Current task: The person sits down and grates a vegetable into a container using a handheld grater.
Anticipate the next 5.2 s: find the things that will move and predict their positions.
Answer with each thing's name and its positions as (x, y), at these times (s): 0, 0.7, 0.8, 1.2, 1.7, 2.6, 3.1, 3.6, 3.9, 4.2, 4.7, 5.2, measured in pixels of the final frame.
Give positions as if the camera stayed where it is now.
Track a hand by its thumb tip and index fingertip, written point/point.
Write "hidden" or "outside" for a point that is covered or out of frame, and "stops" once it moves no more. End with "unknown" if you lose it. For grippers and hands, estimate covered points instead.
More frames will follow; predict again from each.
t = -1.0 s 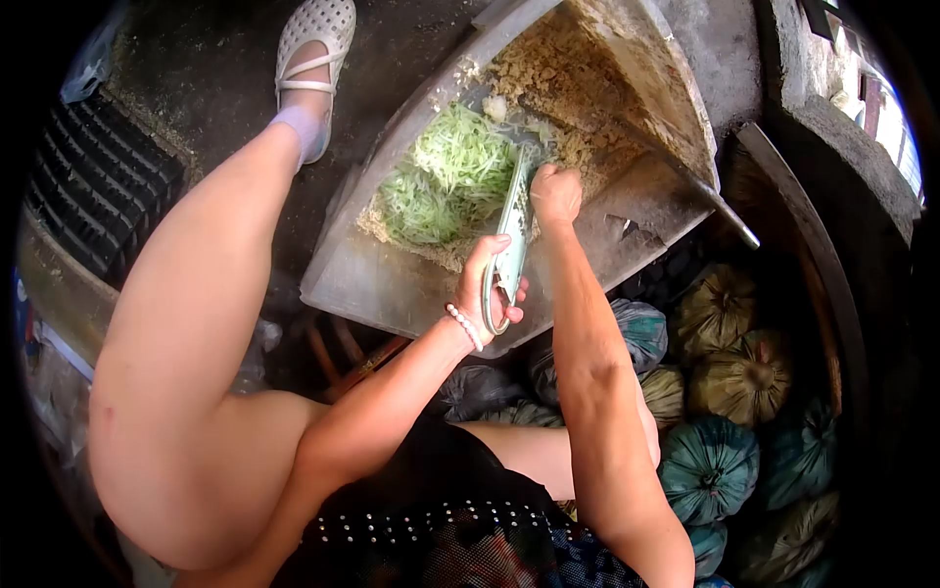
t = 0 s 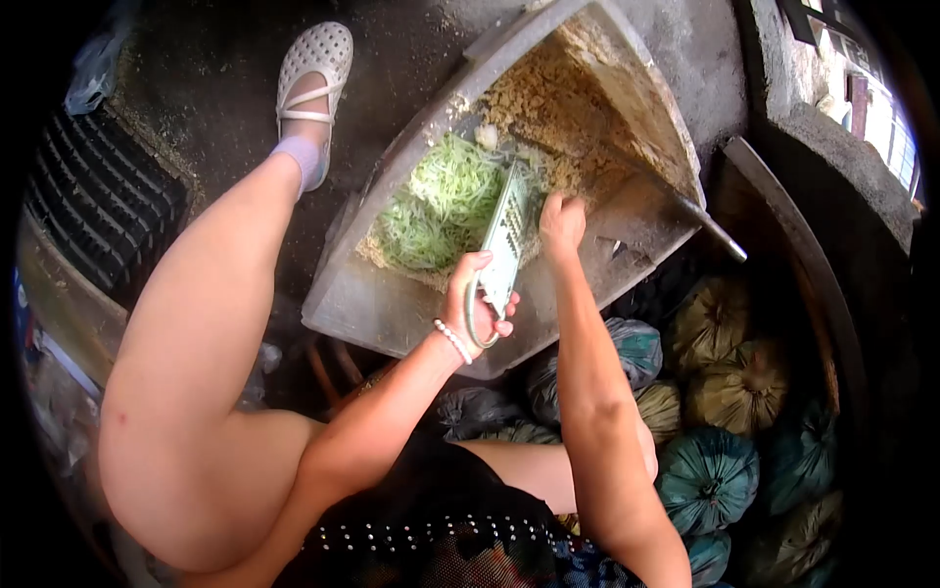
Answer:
green vegetable piece: hidden (526, 218) (530, 198) (530, 197) (529, 223) (506, 269) (518, 216) (534, 229) (544, 237) (526, 252) (521, 239) (510, 260)
right hand: (555, 193)/(561, 208) (548, 205)/(546, 212) (553, 183)/(549, 195) (554, 190)/(549, 204) (549, 210)/(544, 222) (532, 237)/(533, 243) (538, 203)/(543, 212) (554, 186)/(557, 199) (558, 212)/(547, 225) (549, 234)/(540, 246) (539, 218)/(537, 231) (535, 228)/(533, 240)

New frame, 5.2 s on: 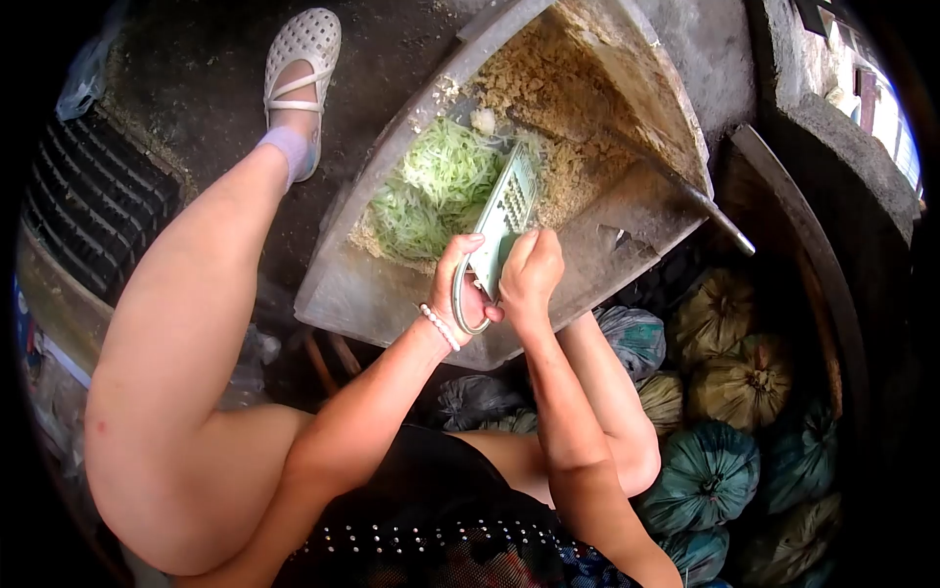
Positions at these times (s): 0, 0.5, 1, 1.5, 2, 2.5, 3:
green vegetable piece: (508, 250) (519, 235) (529, 222) (538, 209) (518, 250) (521, 219) (523, 238)
right hand: (534, 216)/(532, 229) (539, 180)/(535, 197) (545, 177)/(547, 186) (551, 185)/(543, 196) (540, 225)/(534, 241) (538, 190)/(534, 207) (537, 230)/(537, 238)

